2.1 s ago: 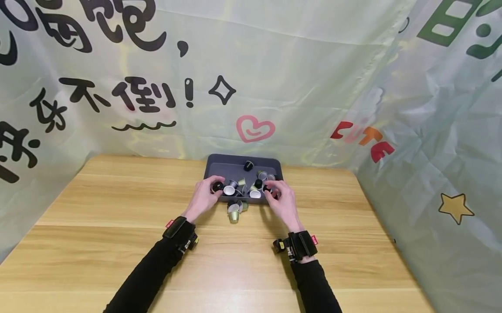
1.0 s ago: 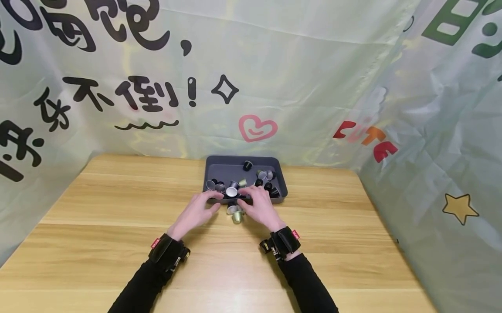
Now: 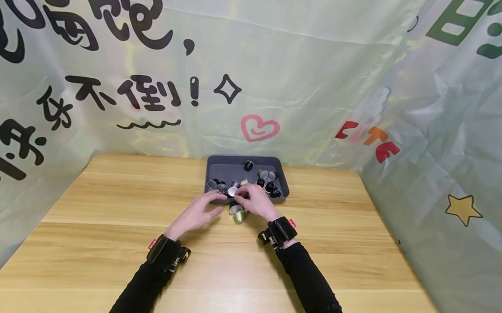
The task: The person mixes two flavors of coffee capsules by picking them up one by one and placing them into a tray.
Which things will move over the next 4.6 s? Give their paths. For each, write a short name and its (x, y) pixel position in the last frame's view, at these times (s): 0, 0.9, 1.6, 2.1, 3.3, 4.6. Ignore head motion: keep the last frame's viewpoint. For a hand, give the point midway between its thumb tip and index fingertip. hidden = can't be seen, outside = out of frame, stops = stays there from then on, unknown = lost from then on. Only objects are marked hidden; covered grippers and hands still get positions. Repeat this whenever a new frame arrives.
gold coffee capsule: (239, 217) (239, 217) (240, 213) (245, 213) (261, 186) (271, 189)
left hand: (228, 205) (228, 204) (228, 204) (228, 205) (229, 204) (245, 226)
right hand: (238, 198) (245, 201) (240, 217) (242, 219) (259, 183) (274, 185)

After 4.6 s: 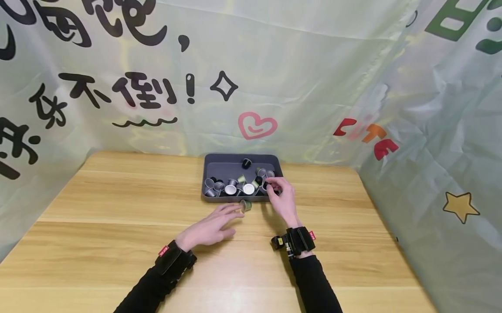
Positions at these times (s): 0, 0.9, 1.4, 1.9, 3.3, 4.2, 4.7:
silver-lidded coffee capsule: hidden hidden (214, 224) (215, 215) (211, 191) stops
left hand: (243, 225) (230, 228) (221, 228) (225, 219) (218, 189) stops

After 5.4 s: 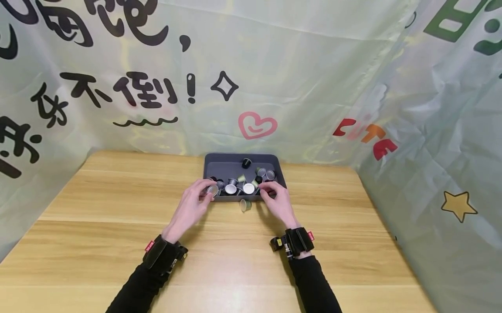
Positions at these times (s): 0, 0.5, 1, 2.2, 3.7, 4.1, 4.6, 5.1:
left hand: (217, 190) (214, 189) (213, 190) (212, 191) (212, 196) (212, 195) (214, 196) (219, 200)

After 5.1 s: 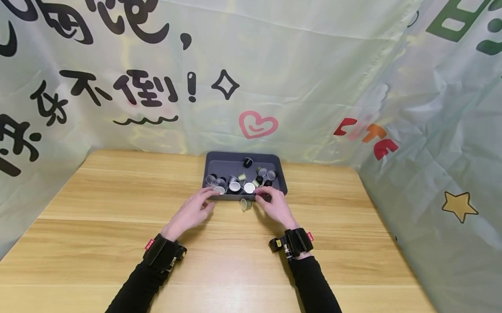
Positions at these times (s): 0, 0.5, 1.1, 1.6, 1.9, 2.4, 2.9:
olive green coffee capsule: (246, 204) (246, 204) (246, 204) (246, 204) (246, 204) (245, 204) (235, 212)
left hand: (219, 200) (220, 199) (213, 195) (205, 191) stops
right hand: (259, 196) (259, 195) (262, 192) (269, 188) (269, 188) (250, 204) (237, 211)

